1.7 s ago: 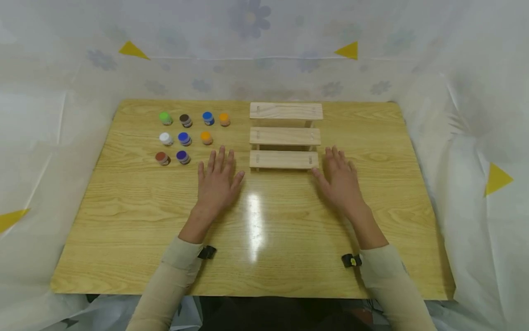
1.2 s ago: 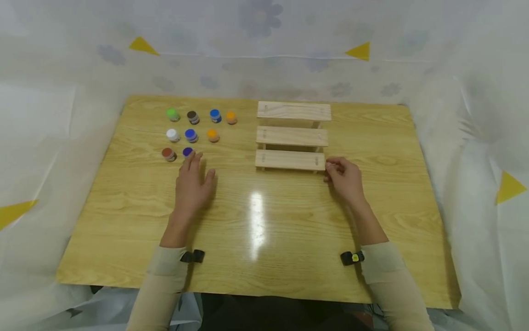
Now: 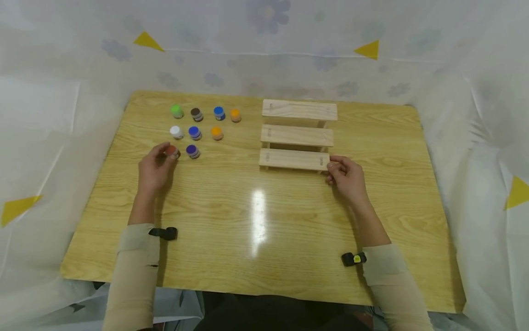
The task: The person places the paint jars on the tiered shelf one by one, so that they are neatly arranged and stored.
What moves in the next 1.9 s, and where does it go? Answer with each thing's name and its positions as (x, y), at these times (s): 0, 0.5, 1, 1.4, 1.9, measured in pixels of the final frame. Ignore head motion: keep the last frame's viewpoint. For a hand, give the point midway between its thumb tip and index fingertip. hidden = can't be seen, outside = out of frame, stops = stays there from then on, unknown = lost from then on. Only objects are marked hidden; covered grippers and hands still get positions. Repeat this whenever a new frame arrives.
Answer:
red-brown paint jar: (172, 152) (173, 160) (198, 169) (235, 165) (268, 136)
left hand: (173, 149) (175, 156) (203, 167) (238, 163) (271, 136)

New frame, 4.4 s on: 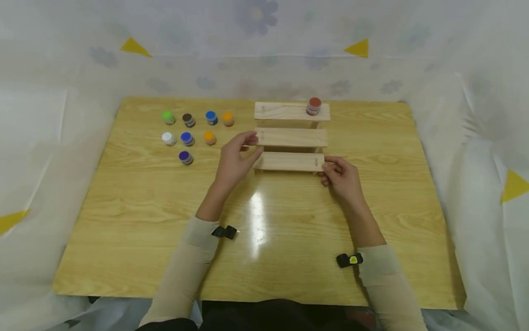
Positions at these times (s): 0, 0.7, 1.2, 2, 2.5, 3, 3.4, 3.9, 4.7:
purple paint jar: (186, 157) (186, 157) (186, 157) (190, 156) (210, 154) (238, 150) (260, 131) (290, 107) (296, 106)
left hand: (263, 141) (216, 164) (185, 164) (192, 155) (214, 153) (244, 147) (266, 129) (295, 108) (301, 104)

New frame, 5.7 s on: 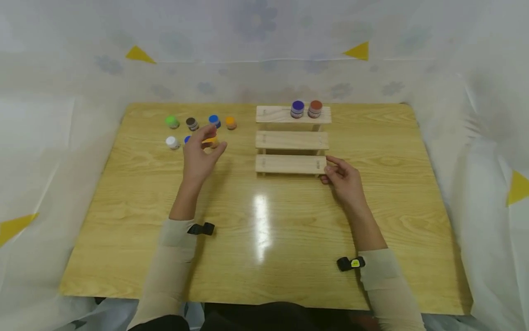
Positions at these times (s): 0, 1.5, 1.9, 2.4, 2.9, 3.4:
white paint jar: (172, 143) (171, 142) (179, 152) (216, 148) (253, 130) (276, 109)

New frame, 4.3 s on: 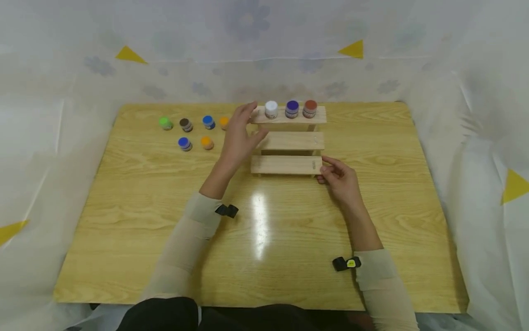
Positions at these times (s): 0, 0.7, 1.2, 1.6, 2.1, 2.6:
orange paint jar: (207, 143) (207, 143) (207, 143) (207, 141) (226, 143) (244, 140)
left hand: (265, 116) (221, 143) (207, 140) (211, 139) (230, 140) (248, 139)

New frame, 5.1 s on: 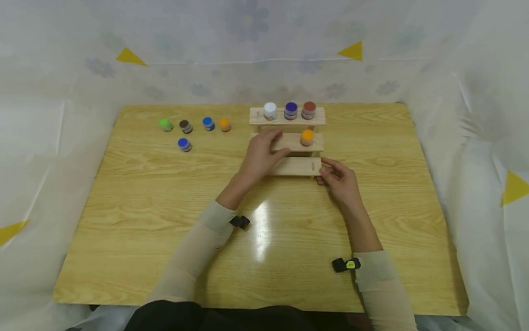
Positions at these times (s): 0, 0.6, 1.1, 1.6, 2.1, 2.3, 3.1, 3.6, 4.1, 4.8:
royal blue paint jar: (184, 144) (184, 144) (184, 144) (184, 144) (183, 143) (186, 146) (222, 143) (258, 139) (284, 138) (288, 137)
left hand: (289, 139) (256, 140) (208, 147) (183, 144) (187, 142) (189, 143) (226, 142) (264, 138) (289, 136) (291, 136)

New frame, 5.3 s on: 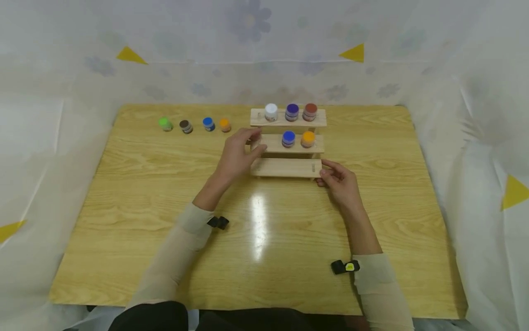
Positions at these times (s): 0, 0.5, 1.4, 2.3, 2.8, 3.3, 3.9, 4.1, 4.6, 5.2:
green paint jar: (165, 124) (165, 124) (165, 124) (171, 132) (197, 139) (244, 140) (270, 139) stops
left hand: (266, 138) (213, 138) (164, 126) (175, 131) (202, 140) (248, 142) (273, 140) (275, 140) (264, 139) (196, 132)

